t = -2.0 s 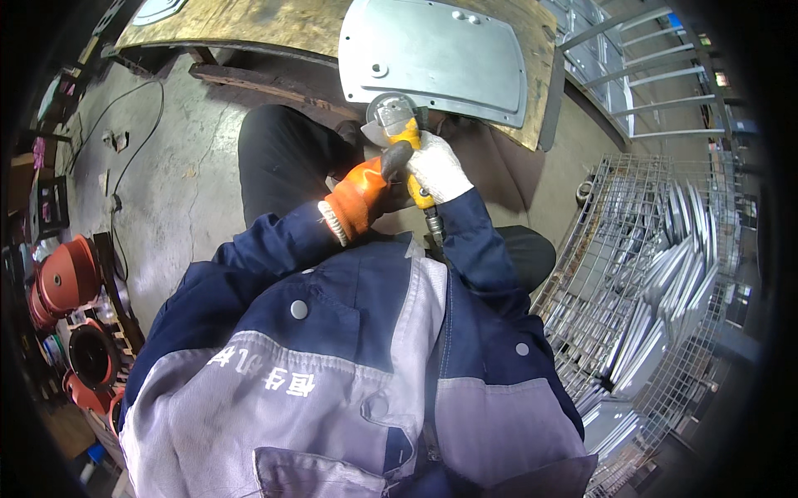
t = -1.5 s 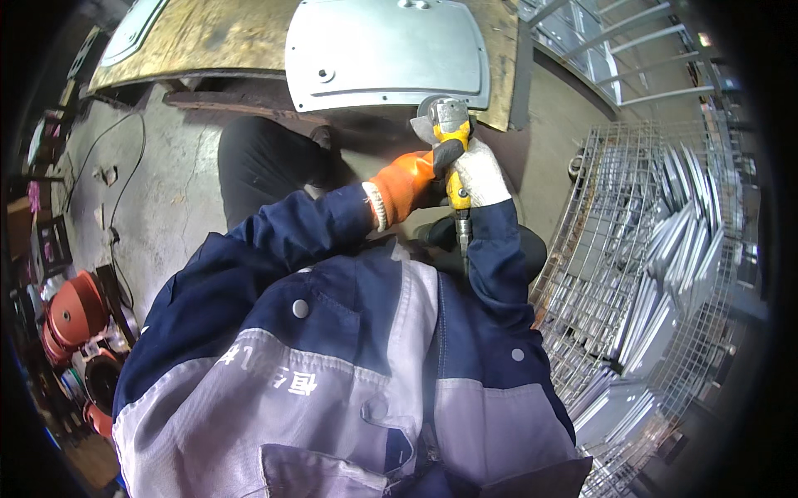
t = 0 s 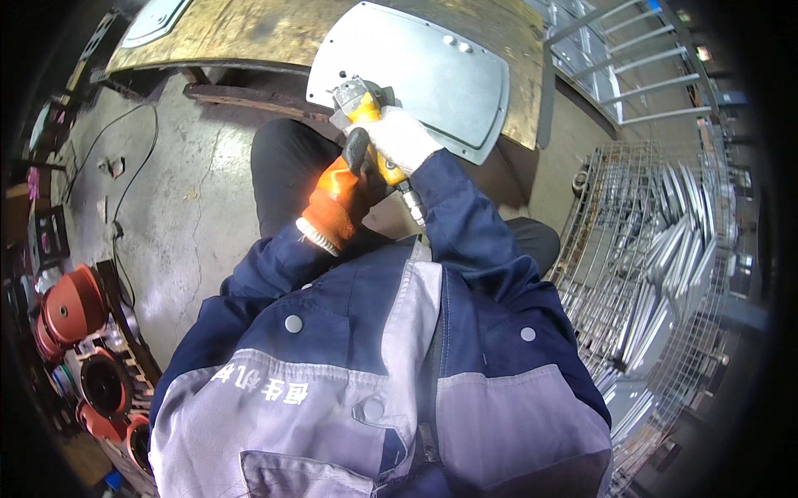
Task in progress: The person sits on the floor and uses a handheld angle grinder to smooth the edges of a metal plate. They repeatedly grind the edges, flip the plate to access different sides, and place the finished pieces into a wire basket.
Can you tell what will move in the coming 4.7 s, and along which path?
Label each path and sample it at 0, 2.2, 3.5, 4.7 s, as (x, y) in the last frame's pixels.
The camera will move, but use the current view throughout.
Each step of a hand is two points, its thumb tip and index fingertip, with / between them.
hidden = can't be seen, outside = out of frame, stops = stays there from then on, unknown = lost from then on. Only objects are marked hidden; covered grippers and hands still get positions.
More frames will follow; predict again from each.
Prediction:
yellow angle grinder: (368, 122) (497, 226) (545, 241) (545, 350)
gray metal plate: (414, 77) (406, 69) (394, 21) (300, 11)
gray metal plate: hidden hidden (642, 414) (615, 438)
left hand: (380, 168)/(385, 153) (342, 68)/(354, 87) (354, 82)/(345, 61) (612, 391)/(593, 390)
right hand: (354, 126)/(360, 129) (484, 235)/(486, 231) (548, 250)/(534, 238) (558, 351)/(551, 340)

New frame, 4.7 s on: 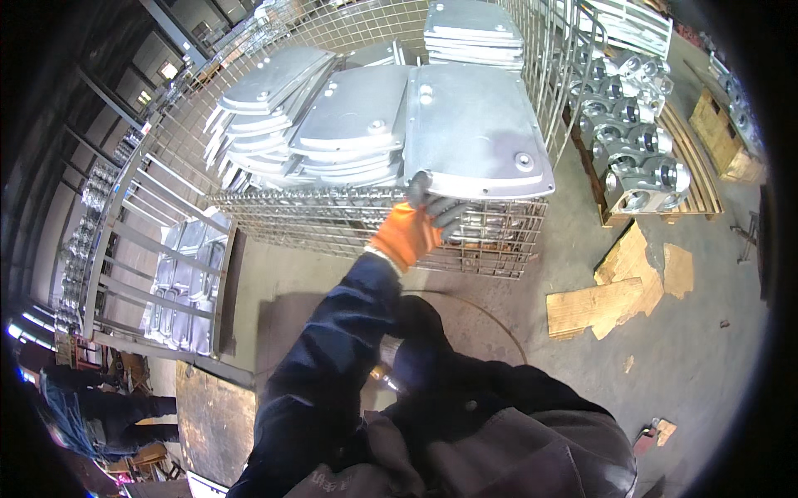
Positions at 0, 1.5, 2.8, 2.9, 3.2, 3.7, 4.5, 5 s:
yellow angle grinder: (384, 369) (303, 384) (276, 445) (276, 441) (269, 424) (287, 487) (293, 413) (309, 383)
gray metal plate: (475, 132) (228, 440) (241, 441) (241, 441) (241, 441) (241, 441) (241, 441) (248, 444)
left hand: (422, 174)/(448, 185) (284, 457)/(274, 452) (281, 453)/(283, 438) (282, 450)/(284, 434) (271, 440)/(284, 417) (288, 493)/(291, 478) (291, 429)/(302, 419) (300, 453)/(300, 444)
right hand: (379, 353)/(376, 355) (306, 387)/(307, 387) (282, 454)/(281, 445) (283, 449)/(282, 441) (278, 430)/(277, 424) (300, 494)/(296, 481) (301, 418)/(300, 412) (313, 386)/(311, 387)

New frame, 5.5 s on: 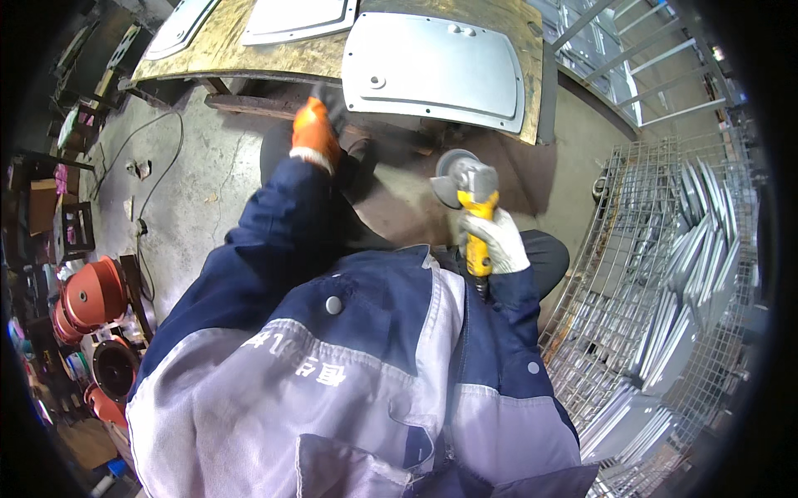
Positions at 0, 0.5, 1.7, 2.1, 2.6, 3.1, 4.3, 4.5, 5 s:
yellow angle grinder: (475, 205) (394, 129) (541, 215) (413, 157) (366, 144) (437, 173) (492, 191) (489, 188) (443, 173)
left hand: (318, 94)/(333, 93) (393, 154)/(405, 151) (434, 120)/(443, 126) (373, 160)/(409, 172) (376, 177)/(381, 162) (436, 190)/(444, 190) (494, 212)/(496, 207) (487, 217)/(491, 204) (447, 186)/(457, 191)
right hand: (464, 218)/(463, 209) (379, 139)/(376, 128) (529, 216)/(530, 213) (403, 168)/(404, 163) (362, 152)/(364, 152) (426, 188)/(436, 182) (476, 200)/(485, 199) (474, 200)/(480, 196) (435, 185)/(443, 180)

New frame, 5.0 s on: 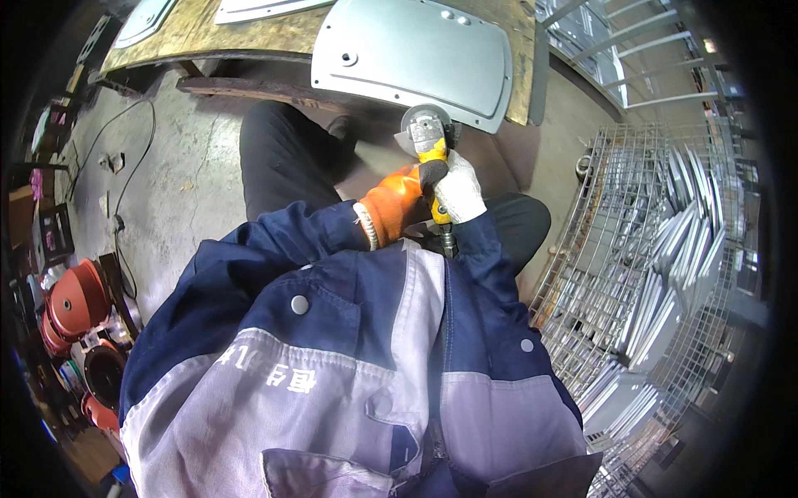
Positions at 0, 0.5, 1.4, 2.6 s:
yellow angle grinder: (431, 153) (363, 114) (504, 161) (534, 203)
left hand: (437, 168)/(447, 172) (361, 127)/(379, 126) (513, 175)/(499, 175) (459, 132)/(472, 147)
right hand: (423, 166)/(430, 160) (352, 128)/(370, 121) (483, 161)/(487, 158) (526, 197)/(526, 195)

